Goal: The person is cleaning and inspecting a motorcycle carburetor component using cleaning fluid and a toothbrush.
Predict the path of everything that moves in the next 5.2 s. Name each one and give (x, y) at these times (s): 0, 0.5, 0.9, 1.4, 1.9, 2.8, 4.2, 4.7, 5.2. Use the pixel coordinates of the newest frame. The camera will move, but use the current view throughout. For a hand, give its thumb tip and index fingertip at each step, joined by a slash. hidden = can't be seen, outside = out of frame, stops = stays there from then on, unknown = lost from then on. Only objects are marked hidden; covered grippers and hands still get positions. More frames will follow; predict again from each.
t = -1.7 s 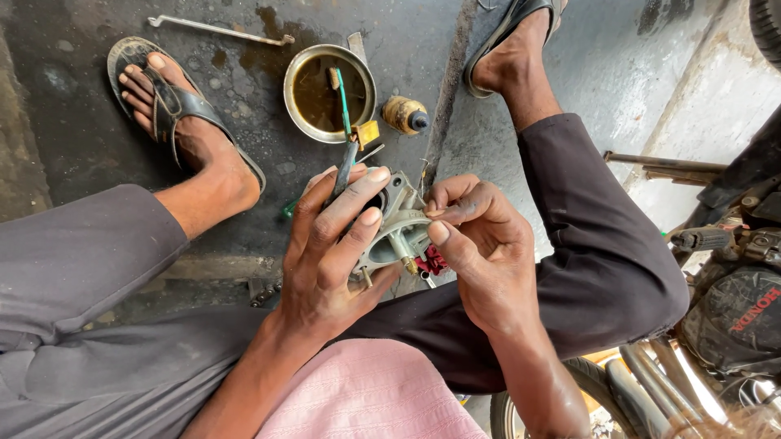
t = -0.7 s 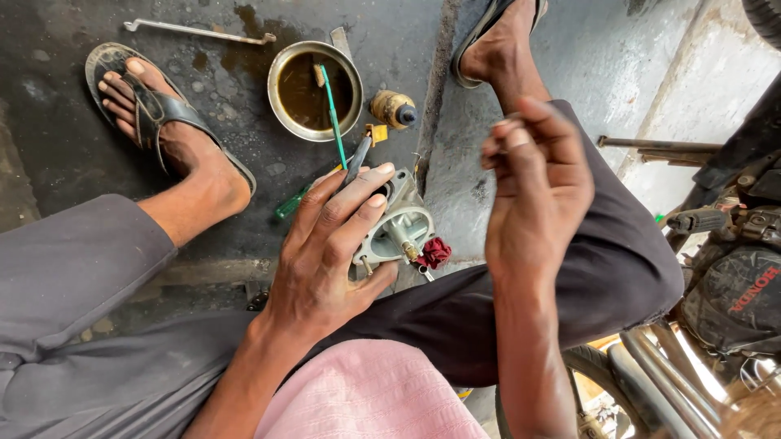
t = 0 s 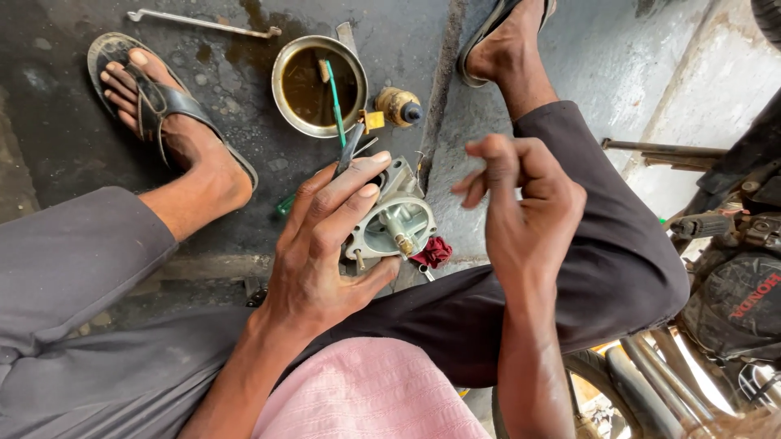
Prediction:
silver metal carburetor body: (390, 219) (390, 221) (386, 217) (379, 214) (356, 196) (379, 234) hidden hidden (216, 220)
left hand: (402, 249)/(371, 191) (404, 252)/(366, 192) (403, 252)/(360, 190) (403, 253)/(354, 188) (393, 258)/(325, 168) (410, 297)/(377, 187) unknown
right hand: (482, 145)/(484, 111) (521, 148)/(520, 100) (497, 161)/(475, 127) (509, 153)/(525, 106) (467, 170)/(470, 139) (477, 176)/(458, 183) outside outside outside

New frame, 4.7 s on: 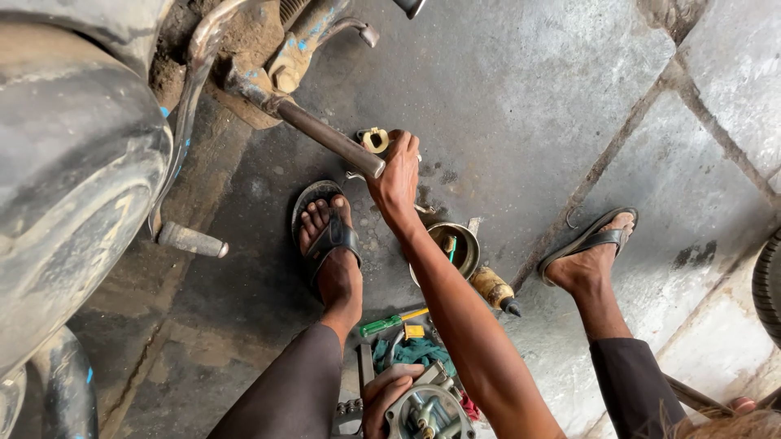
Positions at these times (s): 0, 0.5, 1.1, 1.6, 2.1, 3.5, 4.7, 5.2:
cream plastic carburetor float: (375, 140) (497, 223) outside outside outside outside outside outside
right hand: (361, 146)/(392, 135) (485, 238)/(508, 195) outside outside outside outside outside outside

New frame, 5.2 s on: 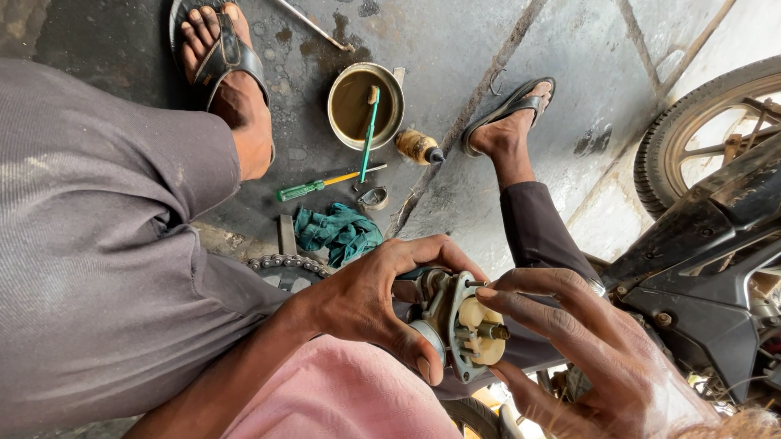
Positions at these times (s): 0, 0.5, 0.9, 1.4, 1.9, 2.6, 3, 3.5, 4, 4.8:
silver metal carburetor body: (453, 324) (452, 323) (453, 321) (453, 320) (468, 336) (471, 273) (470, 263) (470, 275) (478, 297) (466, 308)
cream plastic carburetor float: (482, 332) (480, 330) (478, 326) (478, 324) (490, 340) (492, 283) (490, 273) (489, 278) (499, 300) (488, 311)
left hand: (432, 380)/(476, 283) (430, 380)/(477, 282) (430, 379)/(477, 280) (430, 377)/(477, 278) (445, 399)/(482, 298) (425, 291)/(474, 253) (454, 295)/(472, 247) (465, 332)/(485, 240) (472, 378)/(494, 260) (445, 385)/(489, 277)
right hand: (500, 381)/(488, 299) (495, 385)/(493, 309) (484, 393)/(491, 336) (491, 391)/(499, 345) (505, 120)/(504, 116) (360, 100)/(363, 90) (359, 101)/(360, 91) (376, 110)/(383, 103) (392, 105)/(385, 126) (437, 104)/(425, 81)

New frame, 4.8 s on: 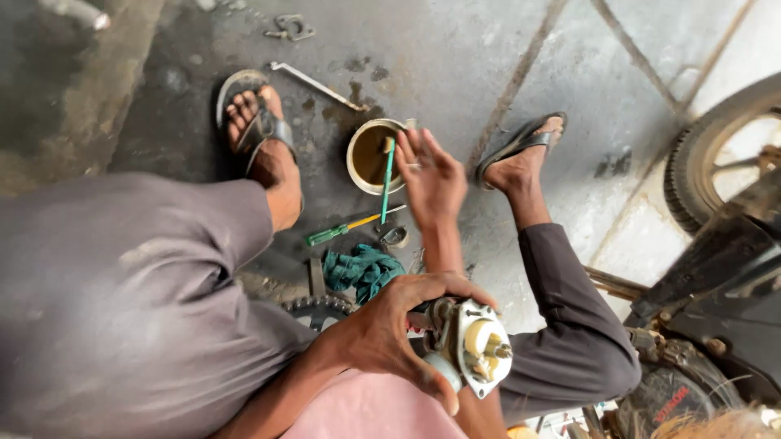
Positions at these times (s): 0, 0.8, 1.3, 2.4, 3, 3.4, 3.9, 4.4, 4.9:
silver metal carburetor body: (466, 345) (458, 345) (462, 342) (466, 337) stops
cream plastic carburetor float: (486, 346) (478, 344) (483, 343) (485, 338) stops
left hand: (449, 416)/(487, 314) (445, 403)/(482, 306) (457, 407)/(483, 305) (456, 397)/(480, 303) (462, 398)/(483, 301) (466, 399)/(484, 300) (462, 405)/(484, 301) (469, 406)/(487, 297) (461, 398)/(483, 301)
right hand: (439, 151)/(427, 132) (403, 157)/(392, 153) (404, 163)/(402, 164) (422, 165)/(424, 153) (431, 157)/(418, 143) (430, 163)/(422, 146) (458, 197)/(450, 163) (447, 206)/(444, 175) (429, 200)/(431, 173)

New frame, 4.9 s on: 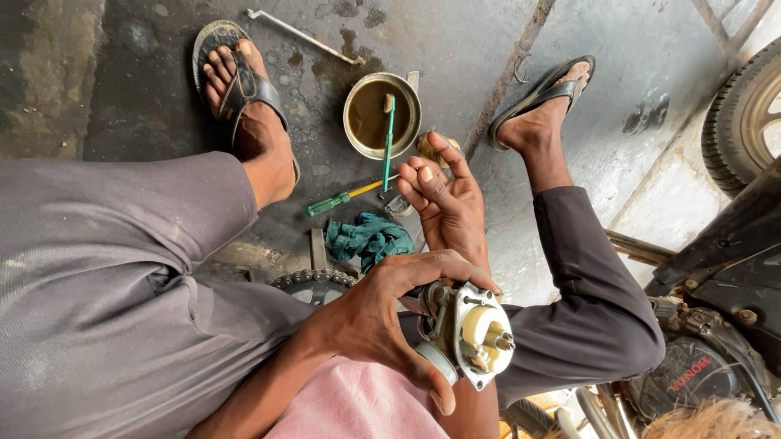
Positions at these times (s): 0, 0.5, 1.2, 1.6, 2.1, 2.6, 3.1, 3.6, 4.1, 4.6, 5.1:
silver metal carburetor body: (465, 333) (464, 332) (450, 305) (445, 292) (448, 286) (448, 285) (447, 285) (450, 285) (448, 284) (451, 282) (450, 278)
cream plastic carburetor float: (486, 335) (485, 334) (469, 302) (463, 288) (462, 282) (462, 281) (462, 280) (465, 281) (464, 280) (468, 279) (468, 273)
thin metal float hinge pin: (445, 153) (441, 156) (511, 245) (494, 338) (481, 323) (477, 319) (477, 316) (478, 315) (477, 313) (480, 311) (483, 307)
left hand: (448, 408)/(480, 294) (450, 405)/(483, 295) (441, 383)/(465, 258) (440, 367)/(448, 244) (442, 377)/(442, 253) (444, 373)/(441, 250) (447, 371)/(441, 253) (451, 368)/(446, 254) (452, 367)/(444, 254) (456, 364)/(449, 259) (457, 359)/(448, 253)
right hand: (428, 172)/(432, 140) (445, 167)/(443, 145) (524, 255)/(561, 232) (510, 345)/(580, 340) (491, 328)/(556, 319) (485, 325)/(550, 308) (490, 323)/(548, 305) (486, 328)/(534, 306) (494, 321)/(544, 303) (492, 315)/(542, 289) (507, 327)/(557, 309)

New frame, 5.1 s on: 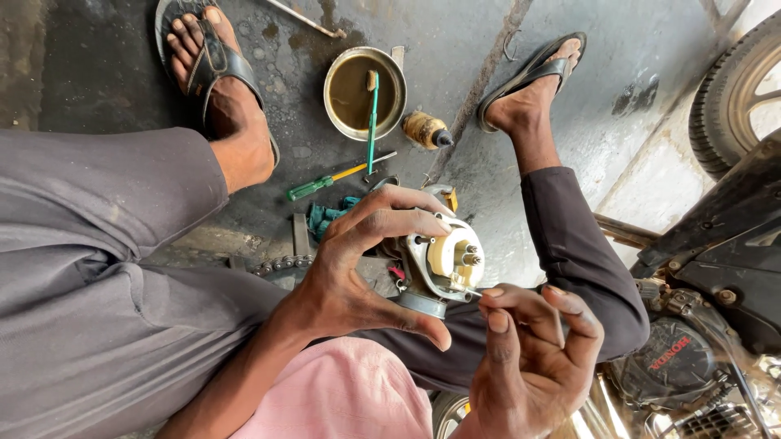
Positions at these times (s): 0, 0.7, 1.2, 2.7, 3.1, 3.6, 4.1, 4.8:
silver metal carburetor body: (436, 261) (437, 256) (436, 253) (428, 239) (417, 243) (418, 242) (421, 238) (399, 184)
cream plastic carburetor float: (455, 256) (455, 250) (453, 248) (447, 235) (444, 243) (442, 242) (442, 238) (402, 163)
left hand: (443, 347)/(434, 235) (447, 341)/(431, 228) (447, 337)/(435, 222) (461, 314)/(427, 217) (464, 311)/(419, 244) (466, 306)/(423, 244) (465, 301)/(416, 233) (374, 222)/(364, 139)
right hand: (497, 313)/(550, 293) (502, 325)/(541, 307) (503, 329)/(537, 305) (470, 307)/(520, 284) (427, 292)/(509, 271) (432, 288)/(514, 264) (463, 289)/(539, 268) (465, 133)/(413, 144)

